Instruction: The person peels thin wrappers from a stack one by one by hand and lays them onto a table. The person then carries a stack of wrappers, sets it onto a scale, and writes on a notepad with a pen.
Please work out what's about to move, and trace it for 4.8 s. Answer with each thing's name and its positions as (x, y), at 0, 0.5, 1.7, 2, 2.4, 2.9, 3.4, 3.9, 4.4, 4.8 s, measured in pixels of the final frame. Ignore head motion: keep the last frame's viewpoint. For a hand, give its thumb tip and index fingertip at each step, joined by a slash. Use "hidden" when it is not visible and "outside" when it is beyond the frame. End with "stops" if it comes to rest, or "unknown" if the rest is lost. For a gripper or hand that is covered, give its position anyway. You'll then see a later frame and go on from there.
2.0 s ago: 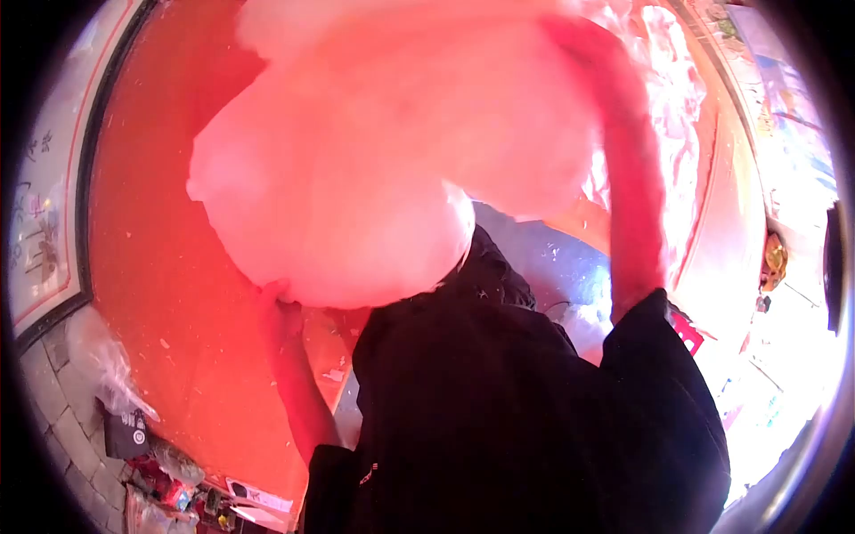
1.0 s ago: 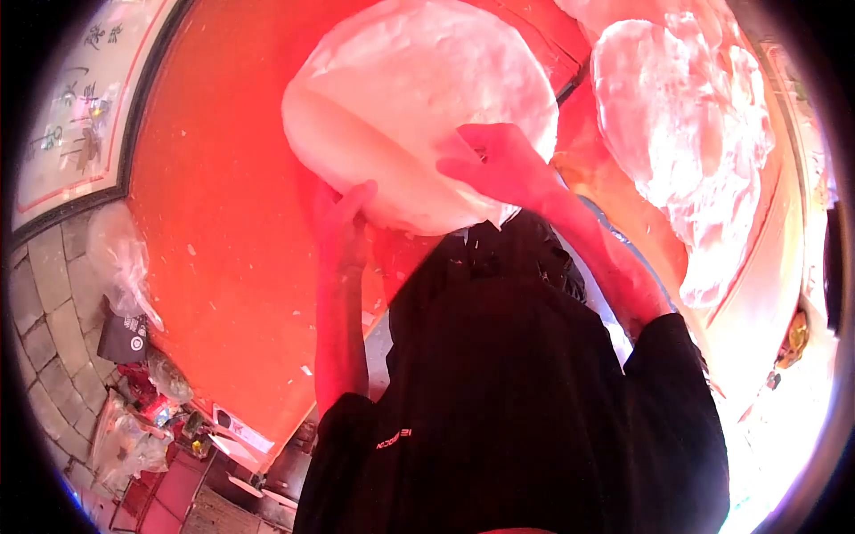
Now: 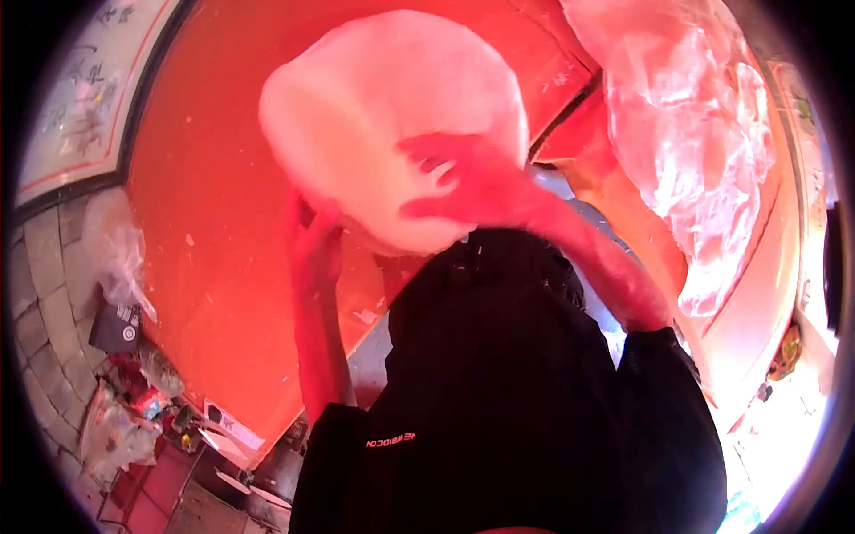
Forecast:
stack of thin round wrappers: (394, 136) (378, 144) (372, 136) (387, 129) (399, 124) (396, 108) (375, 128) (364, 152) (379, 135) (357, 144)
thin round wrapper: (394, 131) (382, 137) (378, 131) (395, 111) outside outside outside hidden hidden hidden
thin round wrapper: hidden hidden hidden hidden (399, 124) (397, 114) (386, 126) (514, 53) (600, 78) (595, 81)
left hand: (325, 202)/(319, 168) (328, 197)/(322, 170) (349, 187)/(327, 162) (326, 201)/(316, 177) (319, 202)/(313, 178) (325, 198)/(318, 158) (327, 191)/(313, 164) (297, 205)/(290, 184) (305, 216)/(297, 191) (316, 204)/(307, 171)
right hand: (427, 181)/(421, 139) (371, 207)/(365, 173) (369, 144)/(363, 117) (357, 160)/(353, 137) outside (388, 165)/(377, 118) (371, 161)/(360, 134) (644, 38)/(634, 29) (637, 83)/(647, 64) (366, 201)/(352, 172)

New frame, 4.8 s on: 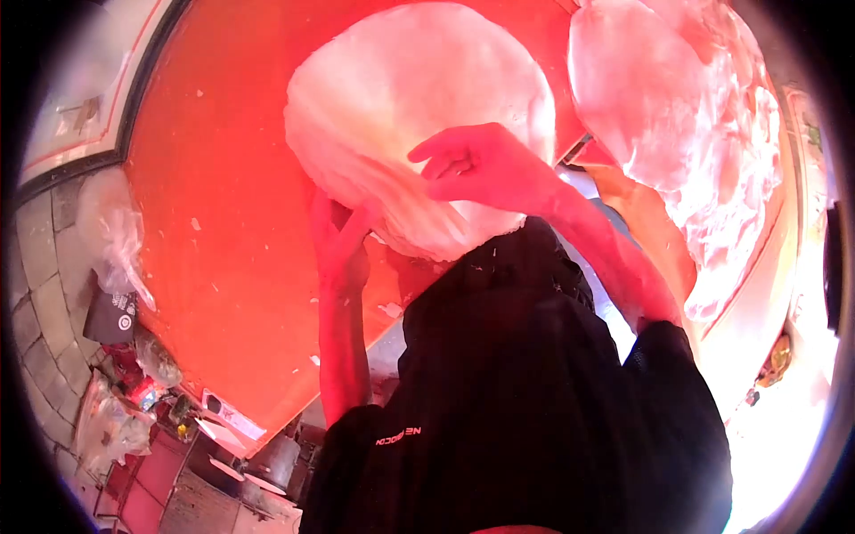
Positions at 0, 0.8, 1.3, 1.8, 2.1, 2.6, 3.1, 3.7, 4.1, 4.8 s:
stack of thin round wrappers: (421, 133) (416, 142) (430, 122) (421, 126) (414, 127) (416, 131) (416, 137) (421, 127) (424, 124) (433, 99)
thin round wrapper: (421, 127) (515, 35) outside (584, 3) (584, 3) (584, 3) (584, 3) hidden hidden hidden
thin round wrapper: hidden hidden (430, 122) (421, 123) (417, 127) (418, 131) (420, 135) (630, 60) outside outside
left hand: (374, 196)/(357, 157) (353, 208)/(335, 176) (348, 211)/(332, 179) (374, 194)/(351, 153) (365, 194)/(346, 155) (364, 191)/(342, 160) (369, 197)/(343, 162) (347, 216)/(334, 184) (343, 209)/(334, 181) (374, 190)/(349, 144)
right hand: (431, 196)/(412, 163) (591, 50)/(587, 56) outside (430, 186)/(419, 157) (408, 171)/(412, 169) (400, 204)/(399, 177) (417, 200)/(405, 166) (747, 77)/(729, 56) unknown

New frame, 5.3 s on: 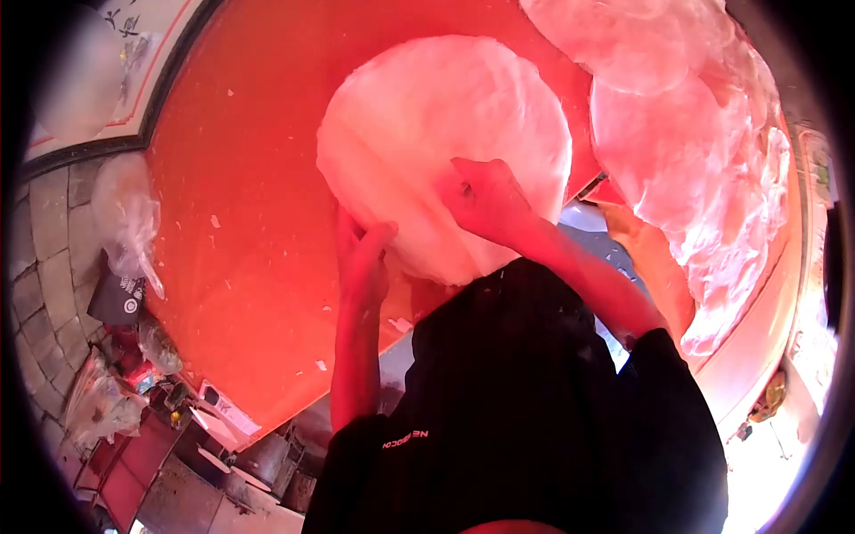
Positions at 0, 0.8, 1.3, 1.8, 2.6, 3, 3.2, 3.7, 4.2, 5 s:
stack of thin round wrappers: (444, 160) (448, 157) (449, 153) (442, 159) (440, 154) (447, 156) (448, 156) (391, 190) (388, 197) (368, 203)
thin round wrapper: (444, 156) (445, 151) (755, 144) hidden hidden hidden hidden hidden hidden hidden
thin round wrapper: hidden hidden (452, 153) (452, 153) (444, 151) (447, 153) (450, 151) (617, 113) (622, 128) (622, 128)
thin round wrapper: hidden hidden hidden hidden hidden hidden hidden (391, 190) (387, 186) (525, 108)
left hand: (395, 219)/(376, 178) (392, 221)/(374, 188) (363, 235)/(363, 211) (357, 234)/(362, 211) (342, 244)/(347, 222) (352, 238)/(360, 216) (356, 239)/(363, 217) (299, 276)/(303, 254) (316, 275)/(319, 251) (308, 277)/(313, 257)
right hand: (432, 230)/(432, 208) (431, 207)/(431, 198) (821, 201)/(813, 163) unknown

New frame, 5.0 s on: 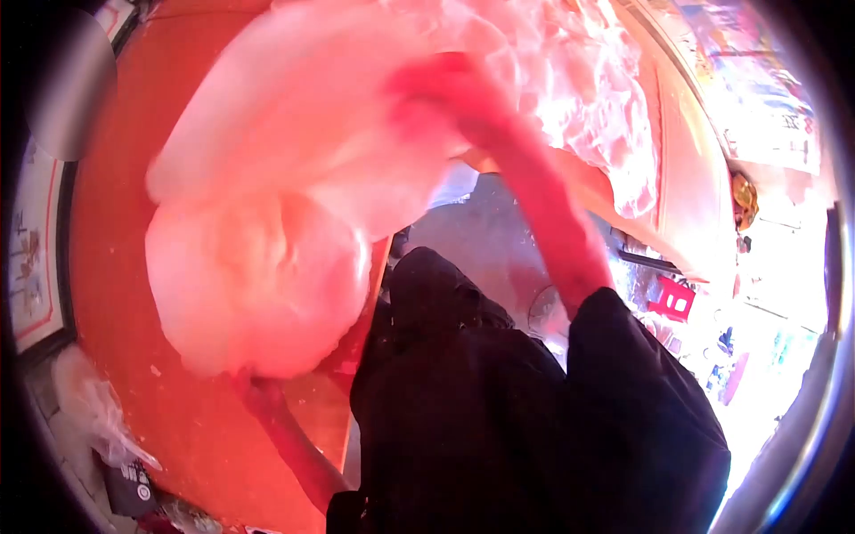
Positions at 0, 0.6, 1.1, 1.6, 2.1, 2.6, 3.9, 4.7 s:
stack of thin round wrappers: (256, 280) (264, 263) (267, 256) (268, 258) (261, 299) (260, 285) (237, 303) hidden
thin round wrapper: (314, 113) (560, 126) (546, 124) stops
thin round wrapper: hidden (264, 263) (267, 254) (268, 253) (233, 131) (239, 34) hidden hidden
thin round wrapper: hidden hidden hidden hidden hidden (260, 285) (242, 295) hidden
left hand: (245, 373)/(241, 355) (242, 373)/(238, 356) (230, 364)/(226, 346) (242, 368)/(240, 351) (235, 390)/(231, 373) (249, 396)/(244, 379) (242, 381)/(230, 371) unknown
right hand: (403, 84)/(389, 91) (603, 170)/(602, 175) (354, 269)/(341, 241) (276, 333)/(265, 317) (279, 119)/(275, 116) outside (245, 343)/(251, 333) unknown

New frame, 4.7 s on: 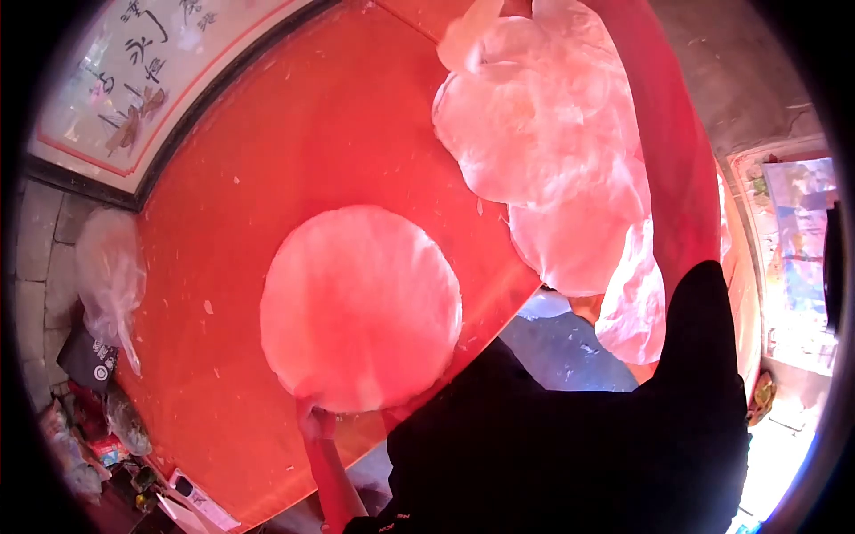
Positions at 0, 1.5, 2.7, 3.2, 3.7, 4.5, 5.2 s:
stack of thin round wrappers: hidden (362, 307) (370, 302) (351, 333) (353, 316) (336, 337) (347, 331)
thin round wrapper: (361, 307) (575, 173) hidden hidden hidden hidden hidden
thin round wrapper: hidden (362, 307) (363, 295) (379, 260) (359, 23) hidden hidden
thin round wrapper: hidden hidden hidden hidden (353, 316) (340, 326) (413, 140)

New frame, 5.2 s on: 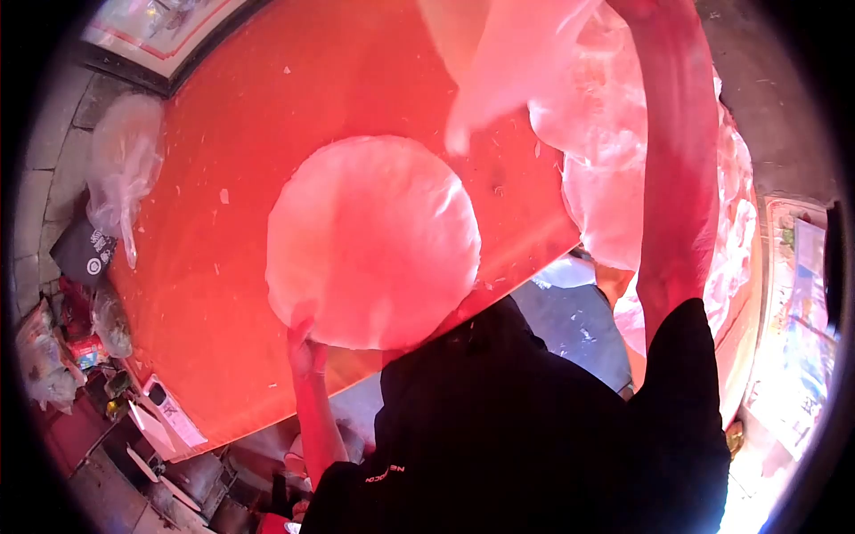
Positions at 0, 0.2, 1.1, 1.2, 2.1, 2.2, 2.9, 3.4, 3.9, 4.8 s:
stack of thin round wrappers: (373, 243) (372, 243) (359, 260) (361, 260) (363, 247) (364, 248) (368, 274) (332, 296) (340, 280) (327, 290)
thin round wrapper: (508, 53) (525, 29) (498, 90) (498, 90) hidden hidden hidden hidden hidden hidden
thin round wrapper: (373, 243) (373, 243) (362, 251) (363, 252) (539, 125) (546, 136) (540, 215) (540, 215) hidden hidden
thin round wrapper: hidden hidden hidden hidden (364, 248) (364, 248) (365, 260) (363, 234) (549, 218) (527, 228)
thin round wrapper: hidden hidden hidden hidden hidden hidden hidden (340, 315) (340, 315) (324, 278)
left hand: (308, 320)/(303, 296) (299, 323)/(304, 300) (328, 303)/(318, 276) (333, 304)/(320, 276) (303, 325)/(303, 306) (304, 325)/(304, 305) (323, 321)/(316, 285) (289, 331)/(288, 306) (269, 336)/(273, 311) (289, 332)/(272, 306)
right hand: outside (608, 26)/(598, 20) (359, 298)/(354, 287) (357, 294)/(353, 289) (630, 168)/(623, 166) (582, 213)/(575, 212) (372, 327)/(361, 298) (389, 270)/(388, 263) (573, 241)/(589, 225) (332, 330)/(340, 315)

